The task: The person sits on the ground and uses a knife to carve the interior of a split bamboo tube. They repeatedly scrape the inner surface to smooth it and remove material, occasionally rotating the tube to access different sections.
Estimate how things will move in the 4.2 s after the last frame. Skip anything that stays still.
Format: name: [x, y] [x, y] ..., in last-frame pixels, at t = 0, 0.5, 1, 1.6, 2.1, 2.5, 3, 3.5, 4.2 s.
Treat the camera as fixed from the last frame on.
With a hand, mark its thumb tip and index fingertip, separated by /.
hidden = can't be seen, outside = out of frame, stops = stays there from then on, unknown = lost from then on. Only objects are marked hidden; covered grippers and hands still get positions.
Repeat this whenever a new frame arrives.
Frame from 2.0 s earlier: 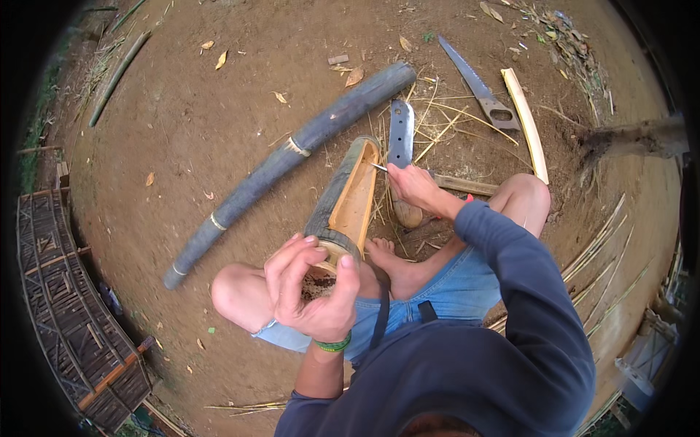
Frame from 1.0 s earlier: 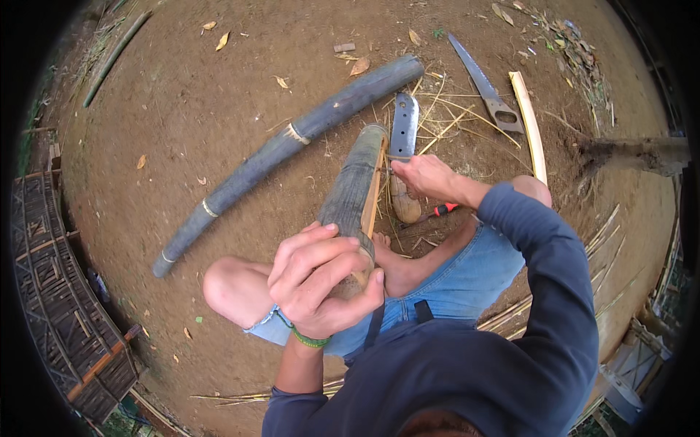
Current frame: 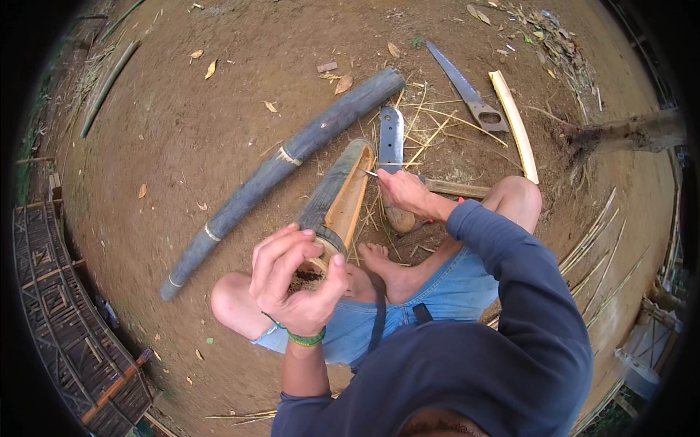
split bamboo tube: [338, 202] [344, 194] [317, 193] [322, 155] [305, 171] [316, 175] [343, 188] [349, 185] [339, 200]
small carving knife: [375, 175] [378, 160] [368, 163] [368, 148] [365, 161] [375, 158] [372, 171] [377, 158] [381, 161]
left hand: [336, 258]/[316, 249] [339, 234]/[323, 223] [278, 208]/[261, 199] [273, 124]/[261, 119] [237, 170]/[232, 162] [270, 172]/[256, 163] [326, 200]/[311, 187] [335, 205]/[318, 189] [346, 246]/[332, 236]
right hand: [385, 183]/[387, 179] [384, 168]/[388, 166] [375, 174]/[381, 174] [370, 157]/[373, 155] [369, 172]/[374, 172] [380, 165]/[384, 164] [380, 185]/[385, 180] [385, 164]/[386, 163] [392, 162]/[392, 160]

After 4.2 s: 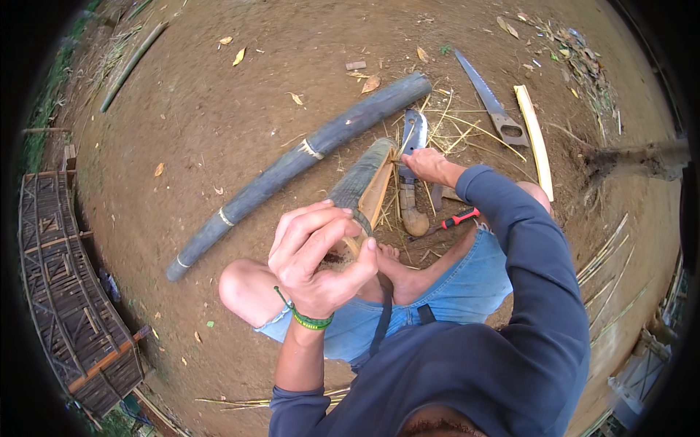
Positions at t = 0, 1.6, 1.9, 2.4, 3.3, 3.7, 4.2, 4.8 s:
split bamboo tube: [362, 192] [317, 241] [316, 229] [312, 228] [317, 232] [311, 229] [318, 225] [321, 221]
small carving knife: [401, 162] [397, 179] [401, 180] [396, 184] [400, 178] [402, 181] [399, 190] [411, 178]
left hand: [364, 239]/[352, 226] [295, 303]/[259, 282] [288, 298]/[257, 271] [286, 296]/[259, 269] [293, 288]/[270, 258] [287, 290]/[265, 264] [296, 293]/[278, 269] [284, 255]/[254, 232]
right hand: [412, 164]/[412, 162] [405, 184]/[411, 184] [409, 184]/[415, 185] [399, 190]/[405, 190] [404, 184]/[411, 183] [409, 187]/[414, 184] [400, 196]/[403, 194] [413, 178]/[419, 178]

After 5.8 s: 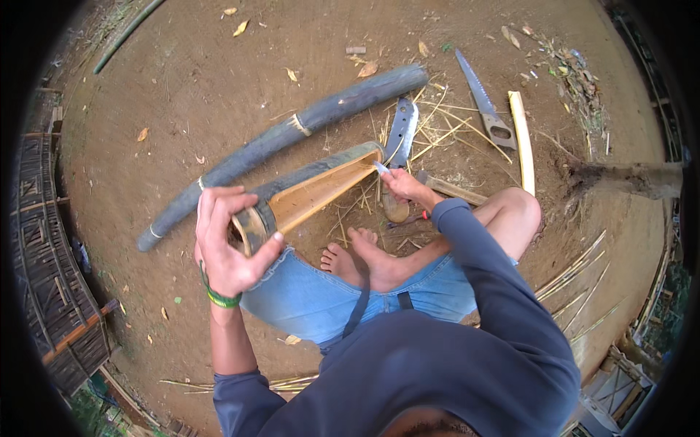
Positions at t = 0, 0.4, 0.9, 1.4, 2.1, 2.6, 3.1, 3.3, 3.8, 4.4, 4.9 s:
split bamboo tube: [310, 191] [318, 208] [309, 204] [310, 189] [326, 213] [323, 216] [340, 220] [330, 217] [333, 215] [333, 203] [331, 200]
small carving knife: [383, 169] [389, 168] [382, 172] [379, 161] [384, 163] [387, 164] [386, 158] [411, 159] [400, 139] [410, 144] [411, 146]
left hand: [275, 235]/[249, 202] [285, 247]/[264, 215] [277, 263]/[258, 237] [268, 228]/[240, 198] [303, 251]/[274, 228] [306, 257]/[277, 237] [341, 264]/[317, 241] [320, 259]/[293, 240] [332, 257]/[304, 238] [312, 254]/[286, 233] [309, 254]/[300, 233]
right hand: [382, 173]/[385, 184] [393, 171]/[400, 174] [384, 177]/[392, 178] [382, 171]/[385, 177] [386, 176]/[388, 176] [391, 170]/[396, 170] [398, 170]/[398, 165] [408, 164]/[414, 165] [391, 145]/[404, 144] [412, 145]/[419, 150] [414, 147]/[420, 145]

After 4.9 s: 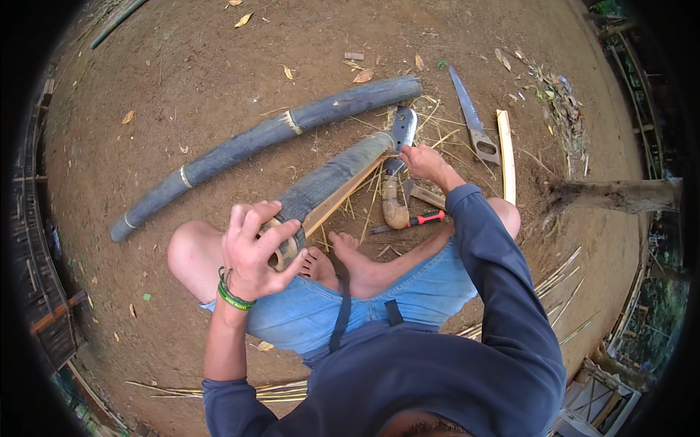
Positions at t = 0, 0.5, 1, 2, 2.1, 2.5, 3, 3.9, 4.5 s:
split bamboo tube: [328, 193] [330, 182] [329, 173] [328, 172] [326, 173] [323, 175] [330, 177] [339, 186] [339, 200]
small carving knife: [399, 154] [393, 163] [386, 172] [386, 161] [384, 166] [377, 177] [344, 192] [326, 230] [314, 262]
left hand: [300, 250]/[294, 225] [296, 245]/[295, 219] [290, 233]/[288, 202] [287, 223]/[275, 188] [284, 224]/[272, 189] [285, 221]/[274, 191] [294, 222]/[278, 187] [300, 236]/[278, 201] [306, 262]/[296, 235]
right hand: [402, 155]/[407, 154] [395, 166]/[404, 167] [384, 167]/[388, 179] [387, 163]/[392, 170] [384, 162]/[388, 176] [377, 168]/[385, 184] [345, 180]/[358, 204] [339, 237]/[341, 247] [330, 279]/[338, 269]

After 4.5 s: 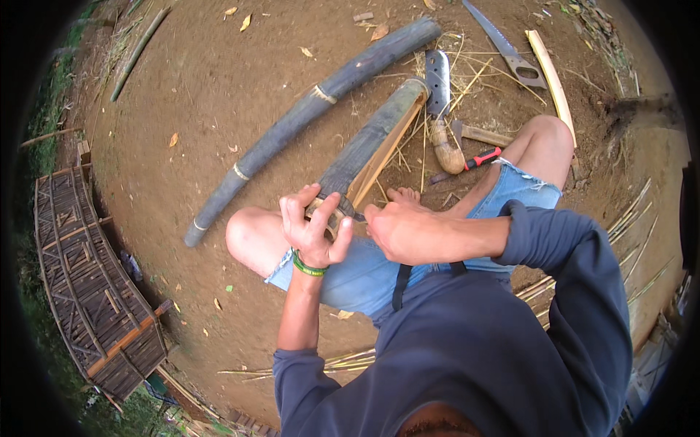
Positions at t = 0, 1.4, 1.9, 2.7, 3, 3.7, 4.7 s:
split bamboo tube: [370, 151] [383, 131] [360, 141] [356, 146] [354, 141] [349, 137] [346, 139]
small carving knife: [362, 217] [459, 155] [358, 185] [561, 13] [428, 107] [414, 109] [414, 104]
left hand: [350, 218]/[334, 194] [358, 196]/[340, 176] [310, 194]/[292, 181] [312, 194]/[292, 179] [318, 194]/[294, 179] [316, 196]/[294, 176] [309, 197]/[290, 180]
right hand: [380, 232]/[388, 221] [456, 177]/[466, 169] [359, 191]/[357, 176] [552, 21]/[559, 25] [436, 103]/[438, 104] [415, 104]/[419, 119] [414, 101]/[421, 108]

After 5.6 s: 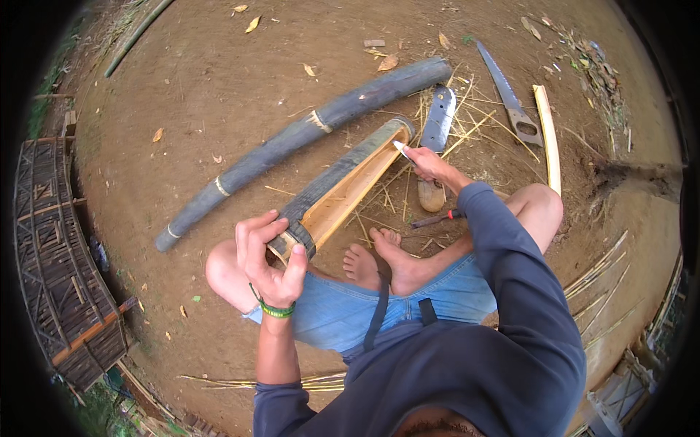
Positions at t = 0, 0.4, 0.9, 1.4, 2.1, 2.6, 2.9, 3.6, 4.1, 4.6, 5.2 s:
small carving knife: [404, 150] [348, 204] [409, 143] [410, 152] [398, 170] [394, 158] [391, 164] [329, 227] [384, 183] [373, 192] [365, 191]
left hand: [302, 245]/[282, 223] [291, 245]/[273, 226] [291, 246]/[274, 225] [285, 238]/[268, 221] [285, 233]/[268, 216] [282, 232]/[265, 215] [284, 232]/[268, 214] [277, 232]/[265, 219] [288, 233]/[273, 219] [289, 228]/[275, 212] [278, 225]/[270, 215]
right hand: [406, 148]/[408, 165] [358, 201]/[359, 212] [411, 148]/[413, 161] [411, 153]/[411, 165] [400, 173]/[406, 190] [397, 165]/[400, 180] [392, 169]/[396, 181] [339, 228]/[343, 238] [386, 190]/[390, 210] [376, 200]/[381, 218] [357, 208]/[358, 228]

